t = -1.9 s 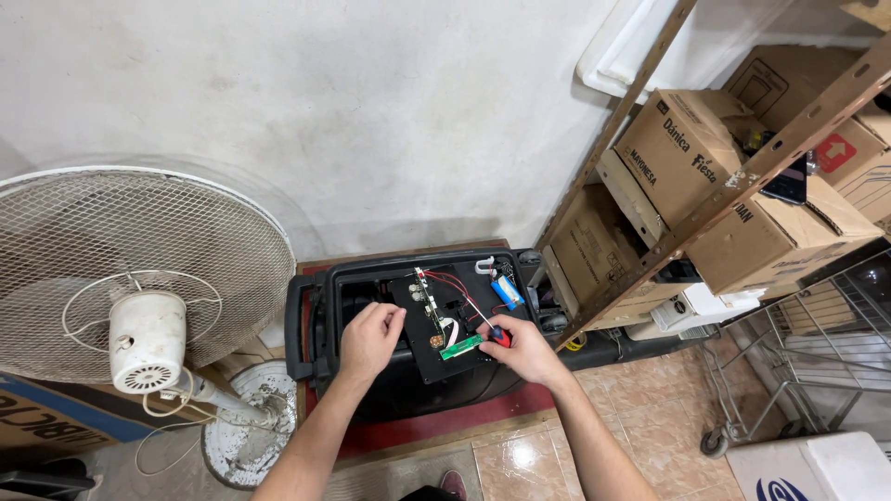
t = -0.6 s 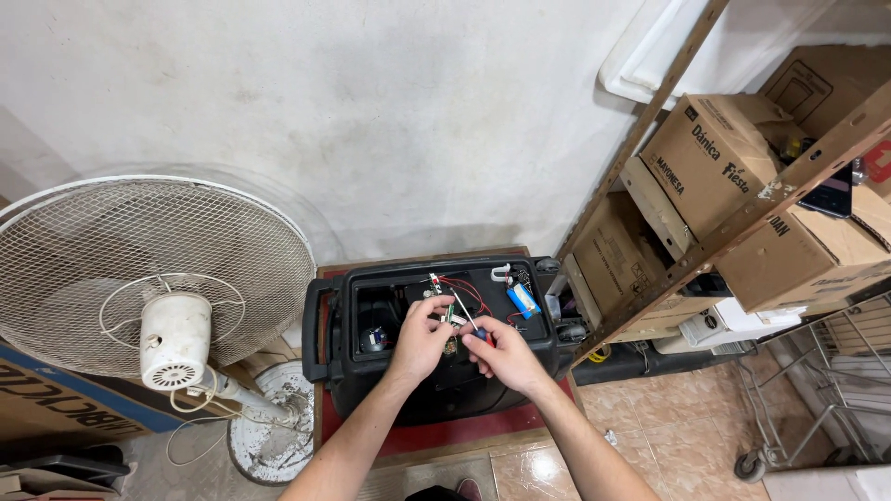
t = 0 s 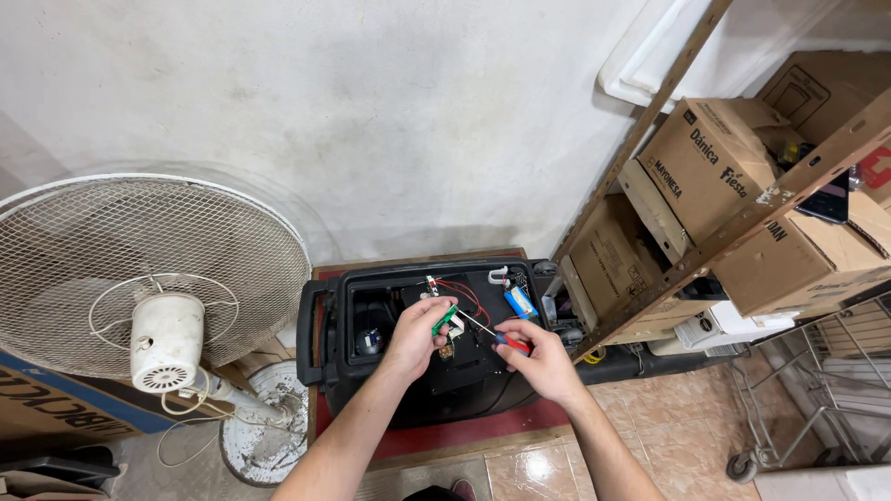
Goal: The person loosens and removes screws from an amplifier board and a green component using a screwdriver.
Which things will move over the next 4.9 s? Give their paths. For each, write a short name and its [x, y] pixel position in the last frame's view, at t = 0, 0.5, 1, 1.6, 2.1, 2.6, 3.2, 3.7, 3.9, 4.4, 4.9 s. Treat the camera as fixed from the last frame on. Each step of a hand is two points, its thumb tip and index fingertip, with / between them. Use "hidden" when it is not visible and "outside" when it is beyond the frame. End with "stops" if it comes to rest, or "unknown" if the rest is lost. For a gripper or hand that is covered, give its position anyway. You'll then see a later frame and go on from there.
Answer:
right hand: [498, 349]/[494, 330] [507, 348]/[504, 330] [511, 349]/[507, 333] [511, 350]/[506, 335] [511, 341]/[502, 337] [500, 346]/[502, 328] [501, 343]/[500, 326] [524, 336]/[531, 317] [539, 326]/[522, 335] [521, 340]/[529, 315] [518, 346]/[524, 333]

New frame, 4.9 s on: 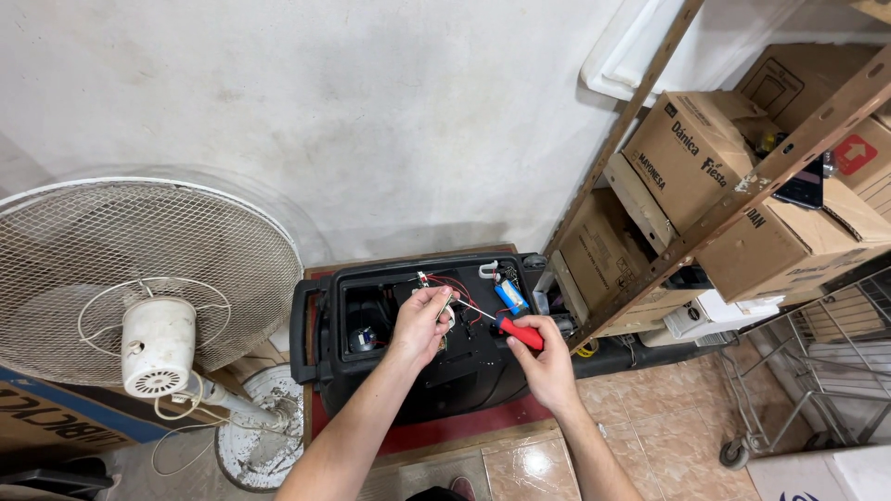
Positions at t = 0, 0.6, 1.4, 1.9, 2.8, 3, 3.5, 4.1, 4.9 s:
red-handled screwdriver: [500, 323] [500, 327] [503, 332] [501, 338] [498, 314] [483, 300] [481, 298] stops
small green circuit board: [444, 309] [445, 310] [448, 311] [452, 309] [454, 313] stops
left hand: [448, 288]/[450, 290] [450, 288]/[453, 291] [454, 290]/[456, 293] [457, 290]/[457, 294] [461, 295]/[465, 294] stops
right hand: [510, 338]/[515, 325] [515, 337]/[513, 323] [504, 346]/[509, 328] [503, 349]/[507, 334] [485, 323]/[490, 327] [469, 309]/[468, 306] [465, 309]/[465, 317] [474, 309]/[475, 308] [471, 311]/[476, 312]

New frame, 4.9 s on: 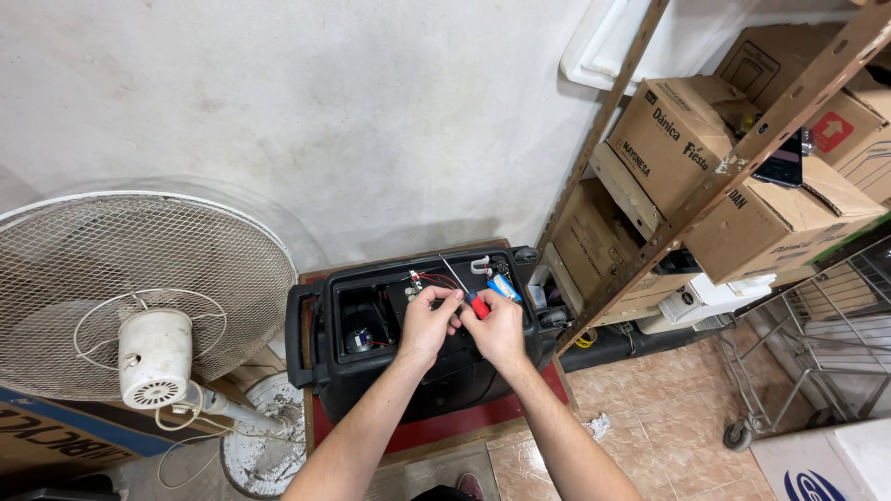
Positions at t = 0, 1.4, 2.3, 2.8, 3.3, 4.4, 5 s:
red-handled screwdriver: [469, 296] [512, 247] [486, 265] [492, 252] [487, 244] [481, 298] [494, 329]
small green circuit board: [455, 310] [443, 309] [443, 303] [430, 301] [434, 290] [459, 309] [447, 301]
left hand: [459, 294]/[460, 292] [447, 294]/[449, 291] [462, 292]/[461, 289] [432, 307]/[438, 292] [436, 299]/[438, 286] [450, 330]/[456, 312] [439, 319]/[445, 311]
right hand: [465, 307]/[470, 308] [507, 261]/[509, 261] [480, 283]/[475, 267] [490, 264]/[495, 260] [483, 257]/[486, 252] [469, 310]/[471, 297] [500, 335]/[495, 317]

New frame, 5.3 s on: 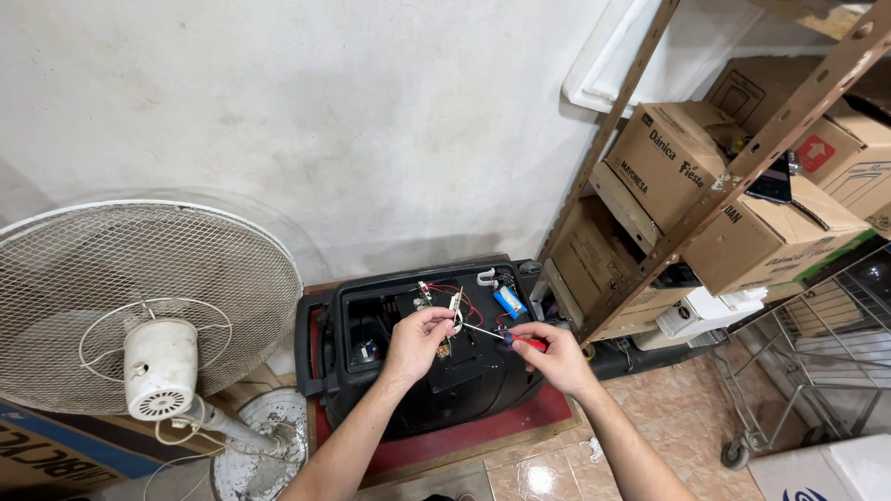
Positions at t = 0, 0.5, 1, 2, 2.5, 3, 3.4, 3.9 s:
right hand: [517, 345]/[512, 332] [516, 344]/[510, 333] [513, 349]/[507, 334] [528, 343]/[528, 328] [536, 330]/[526, 334] [533, 336]/[526, 335] [517, 348]/[522, 324] [523, 342]/[519, 333]

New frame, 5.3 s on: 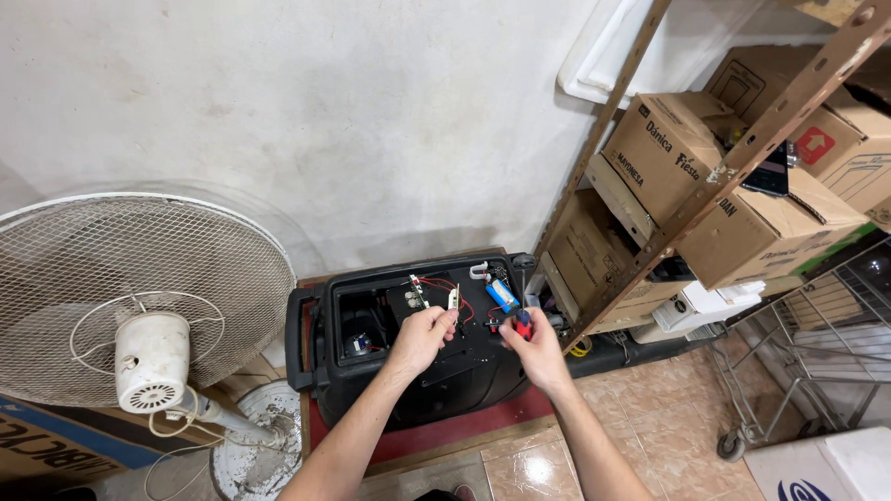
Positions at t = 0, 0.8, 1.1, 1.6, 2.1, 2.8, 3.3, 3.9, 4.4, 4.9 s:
red-handled screwdriver: [521, 320] [467, 315] [465, 314] [473, 307] [467, 313] [467, 322] [469, 315] [470, 316] [496, 340] [500, 341]
left hand: [452, 309]/[454, 333] [458, 340]/[451, 334] [458, 342]/[453, 331] [450, 338]/[454, 330] [450, 329]/[451, 335] [449, 327]/[450, 349] [453, 331]/[455, 325] [447, 321]/[451, 345] stops
right hand: [502, 329]/[507, 322] [454, 334]/[456, 335] [456, 335]/[455, 335] [462, 336]/[464, 322] [463, 337]/[460, 329] [463, 334]/[466, 331] [465, 329]/[467, 329] [464, 332]/[464, 329] [497, 348]/[486, 332] [502, 348]/[492, 334]

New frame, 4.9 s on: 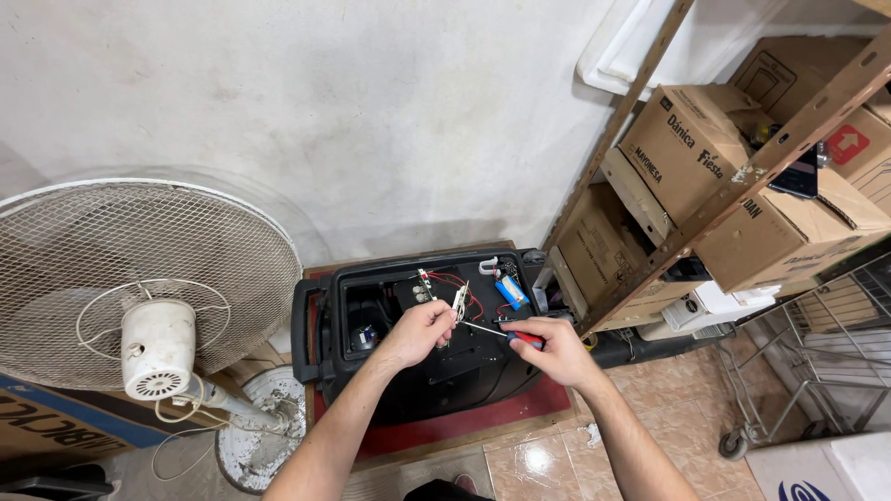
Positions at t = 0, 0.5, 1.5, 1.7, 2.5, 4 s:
red-handled screwdriver: [510, 335] [510, 335] [507, 339] [507, 341] [508, 339] [480, 324]
right hand: [511, 342]/[501, 327] [512, 341]/[502, 327] [511, 344]/[502, 339] [508, 347]/[502, 340] [512, 344]/[504, 336] [462, 332]/[463, 330]

